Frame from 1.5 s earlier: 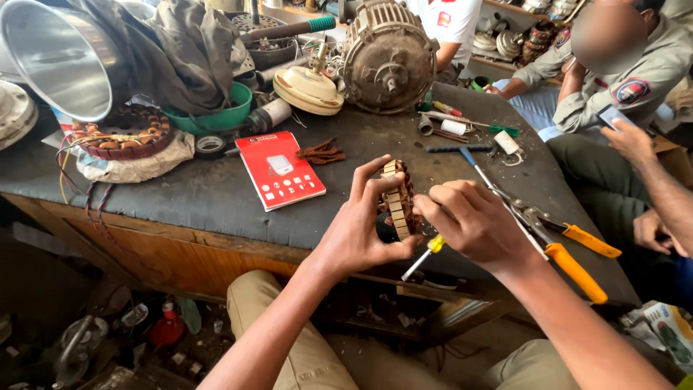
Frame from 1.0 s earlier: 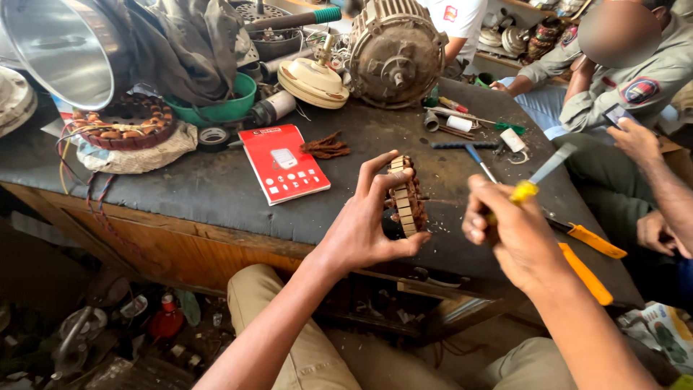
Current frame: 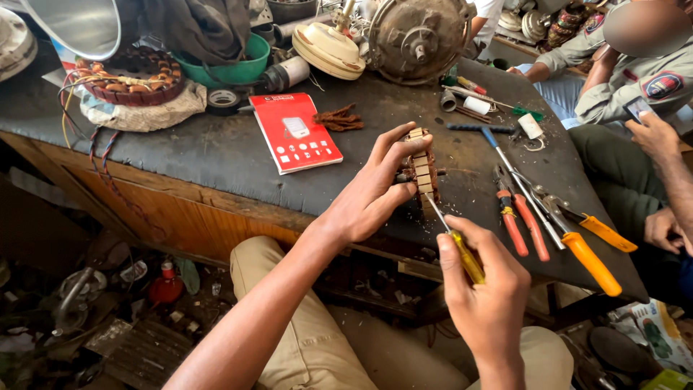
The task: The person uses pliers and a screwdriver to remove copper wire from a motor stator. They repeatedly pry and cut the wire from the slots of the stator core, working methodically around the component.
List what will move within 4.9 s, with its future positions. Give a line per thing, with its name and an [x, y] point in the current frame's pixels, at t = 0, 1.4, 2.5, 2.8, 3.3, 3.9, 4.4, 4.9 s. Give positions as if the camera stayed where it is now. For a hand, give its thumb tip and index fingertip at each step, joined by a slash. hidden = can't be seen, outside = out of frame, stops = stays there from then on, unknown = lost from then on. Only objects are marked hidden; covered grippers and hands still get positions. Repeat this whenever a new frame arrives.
small copper-wound stator with shaft: [422, 173] [424, 172] [429, 166] [431, 167] [435, 167] [433, 166] [442, 169] [444, 166]
yellow-handled screwdriver: [455, 238] [429, 223] [439, 223] [439, 225] [435, 228] [431, 226] stops
left hand: [409, 191]/[426, 136] [405, 186]/[426, 137] [411, 184]/[416, 169] [414, 183]/[418, 168] [424, 179]/[429, 170] [422, 181]/[427, 173] [431, 163]/[431, 156] [437, 188]/[444, 160]
right hand: [446, 238]/[454, 221] [418, 226]/[430, 209] [425, 208]/[443, 192] [422, 207]/[442, 190] stops

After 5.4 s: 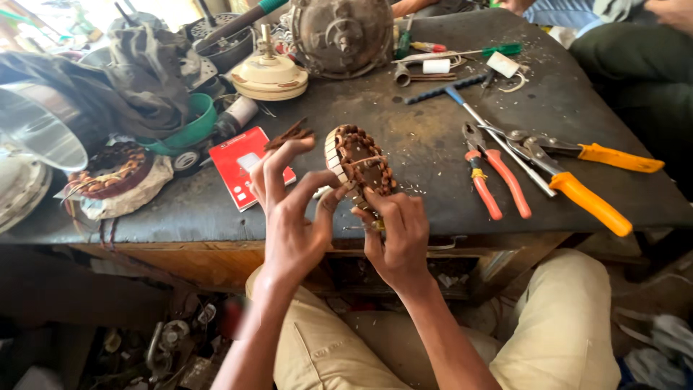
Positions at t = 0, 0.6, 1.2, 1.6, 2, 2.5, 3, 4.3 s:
yellow-handled screwdriver: [375, 225] [376, 239] [377, 239] [377, 236] [376, 238] [379, 239] [446, 202] [397, 197]
left hand: [338, 192]/[332, 183] [344, 192]/[334, 182] [335, 187]/[337, 172] [344, 168]/[325, 156] [345, 180]/[342, 163] [350, 177]/[363, 160] [325, 152]/[328, 157] [379, 203]/[343, 134]
right hand: [360, 210]/[368, 192] [362, 210]/[369, 192] [360, 204]/[371, 187] [360, 203]/[373, 189] [361, 202]/[372, 187] [368, 201]/[378, 183] [420, 182]/[426, 172] [392, 200]/[400, 182]

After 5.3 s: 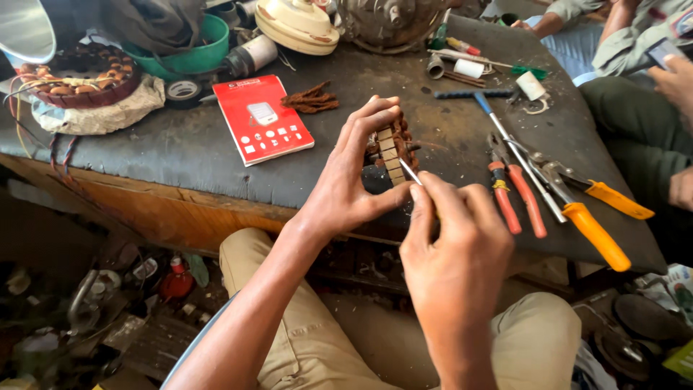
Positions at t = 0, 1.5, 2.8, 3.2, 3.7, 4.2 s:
yellow-handled screwdriver: [420, 184] [431, 200] [431, 181] [429, 182] [432, 188] [437, 154]
left hand: [409, 189]/[395, 108] [414, 194]/[398, 113] [422, 204]/[398, 117] [422, 203]/[398, 114] [418, 205]/[399, 115] [420, 199]/[396, 114]
right hand: [420, 191]/[427, 173] [424, 196]/[428, 180] [437, 189]/[439, 172] [434, 192]/[437, 174] [426, 181]/[430, 175] [436, 142]/[448, 125]

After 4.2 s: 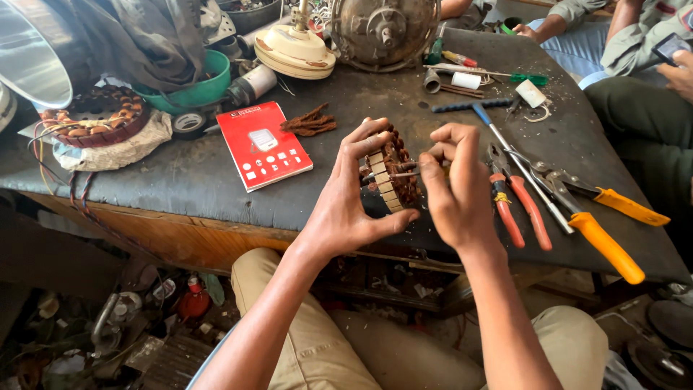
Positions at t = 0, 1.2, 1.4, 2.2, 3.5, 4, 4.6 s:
small copper-wound stator with shaft: [390, 173] [395, 174] [392, 175] [380, 180] stops
yellow-handled screwdriver: [431, 170] [493, 171] [475, 220] [419, 222] [409, 227] [395, 241] [387, 241]
right hand: [429, 158]/[440, 141] [506, 152]/[493, 145] [439, 206]/[450, 187] [398, 182]/[399, 173] [426, 187]/[405, 176] [411, 207]/[372, 180] [411, 196]/[390, 189]

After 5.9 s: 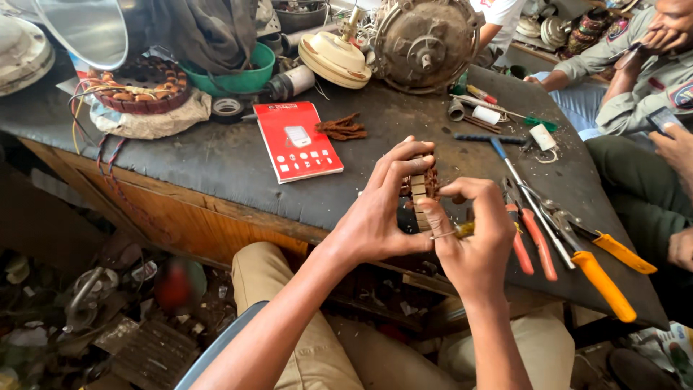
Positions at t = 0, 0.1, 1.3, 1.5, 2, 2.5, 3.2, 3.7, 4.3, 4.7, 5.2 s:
small copper-wound stator with shaft: [421, 193] [423, 191] [423, 191] [421, 189] [422, 180] [422, 174] [425, 178] [424, 181] stops
yellow-handled screwdriver: [459, 231] [459, 229] hidden hidden [483, 214] [467, 200] stops
red-handled pliers: [523, 225] [523, 225] [523, 225] [523, 225] [523, 225] [519, 215] [505, 254] [468, 233] [460, 230] stops
left hand: [439, 237]/[428, 159] [440, 238]/[429, 159] [438, 232]/[431, 151] [440, 231]/[425, 152] [423, 186]/[405, 162] [418, 171]/[406, 181] [411, 178]/[410, 186] [414, 181]/[418, 190] [416, 184]/[417, 193] stops
right hand: [419, 199]/[448, 190] [421, 195]/[448, 193] [460, 176]/[452, 182] [509, 184]/[493, 198] [464, 210]/[487, 204] [491, 240]/[527, 226] [494, 276]/[481, 261] [453, 260]/[467, 247] [449, 256]/[470, 244] [452, 262]/[471, 248] [444, 259]/[465, 244]

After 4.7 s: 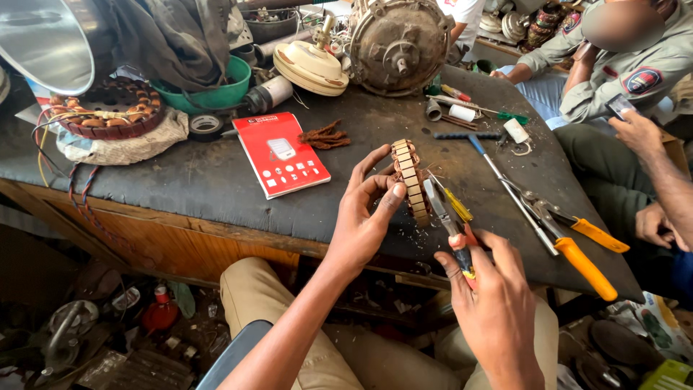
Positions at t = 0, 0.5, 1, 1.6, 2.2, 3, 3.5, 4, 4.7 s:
right hand: [442, 258]/[460, 243] [435, 256]/[454, 240] [442, 255]/[461, 242] [443, 256]/[458, 245] [466, 257]/[467, 293] [438, 265]/[451, 246] [437, 257]/[458, 240] [449, 241]/[460, 238] [452, 251]/[448, 248]

